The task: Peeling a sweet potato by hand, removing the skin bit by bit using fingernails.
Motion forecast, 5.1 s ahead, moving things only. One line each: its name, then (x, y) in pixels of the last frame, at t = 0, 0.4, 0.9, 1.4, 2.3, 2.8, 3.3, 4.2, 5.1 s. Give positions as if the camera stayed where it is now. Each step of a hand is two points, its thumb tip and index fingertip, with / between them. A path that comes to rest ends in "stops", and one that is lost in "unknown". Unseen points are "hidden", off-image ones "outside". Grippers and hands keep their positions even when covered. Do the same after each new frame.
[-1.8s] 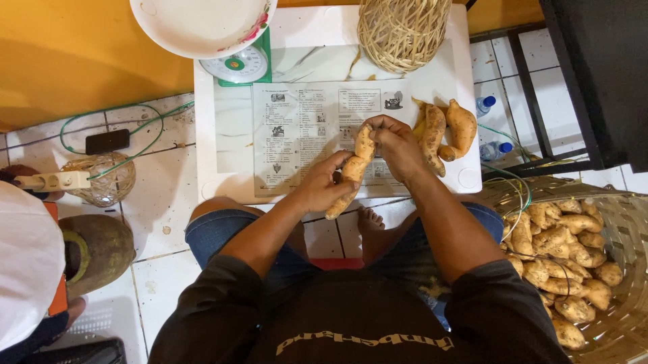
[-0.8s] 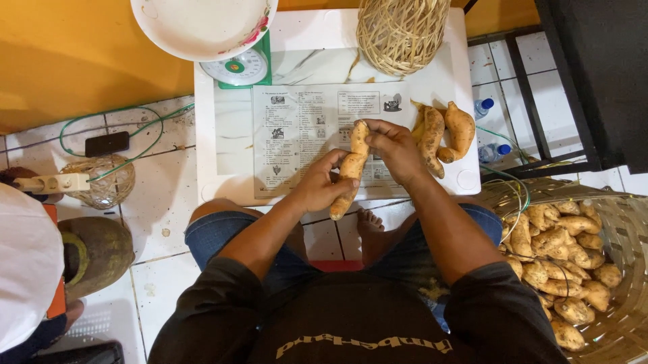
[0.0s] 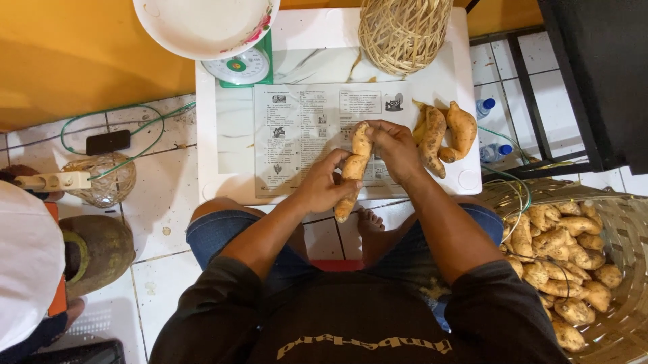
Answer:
long curved sweet potato: (353, 171) (350, 168) (352, 168) (354, 173) (352, 172) (349, 182) (353, 191) (352, 187) (357, 189)
left hand: (358, 181)/(355, 157) (354, 177)/(354, 156) (355, 179)/(355, 156) (357, 184)/(357, 159) (357, 184)/(352, 158) (361, 190)/(347, 171) (366, 199)/(350, 179) (364, 195)/(350, 179) (365, 196)/(361, 178)
right hand: (368, 132)/(359, 126) (385, 129)/(382, 122) (371, 139)/(362, 122) (375, 136)/(365, 128) (369, 124)/(360, 124) (381, 146)/(378, 128) (372, 157)/(363, 142) (378, 139)/(370, 134) (373, 160)/(361, 143)

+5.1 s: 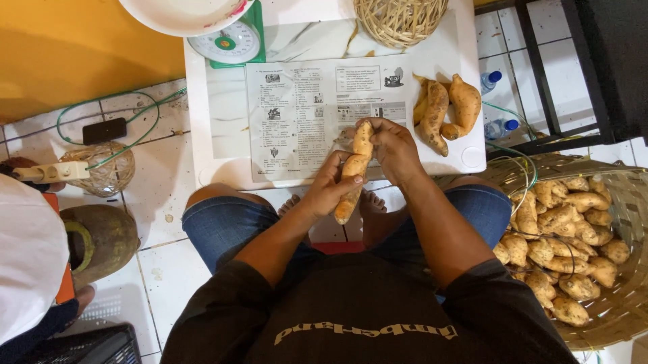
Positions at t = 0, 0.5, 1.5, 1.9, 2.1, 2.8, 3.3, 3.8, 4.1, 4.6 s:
right hand: (370, 140)/(357, 122) (368, 129)/(357, 120) (369, 129)/(362, 126) (391, 119)/(387, 124) (370, 133)/(365, 121) (364, 137)/(358, 123) (370, 136)/(364, 122) (366, 139)/(362, 124) (366, 124)/(362, 120) (373, 129)/(366, 115)

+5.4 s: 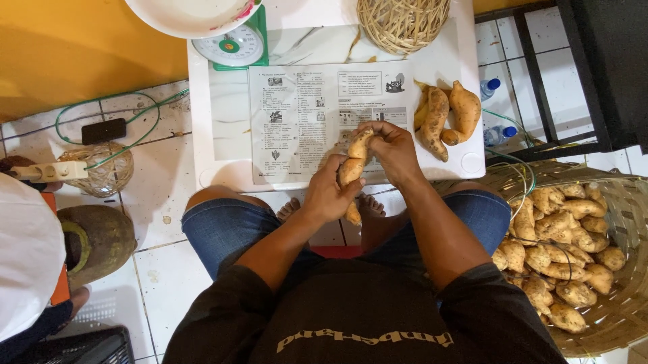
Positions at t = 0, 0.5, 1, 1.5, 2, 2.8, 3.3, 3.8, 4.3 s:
long curved sweet potato: (350, 175) (351, 175) (350, 173) (353, 172) (353, 171) (349, 172) (357, 174) (364, 174) (362, 179)
left hand: (361, 179)/(349, 163) (364, 181)/(348, 164) (370, 173)/(356, 164) (361, 173)/(356, 166) (364, 176)/(350, 163) (340, 170)/(357, 161) (355, 162)/(371, 168) (354, 165)/(373, 177) (370, 201)/(359, 178)
right hand: (366, 143)/(358, 127) (368, 139)/(357, 125) (364, 127)/(356, 120) (360, 134)/(356, 120) (362, 135)/(358, 121) (363, 129)/(361, 120) (372, 122)/(355, 132) (386, 114)/(361, 130) (349, 147)/(358, 156)

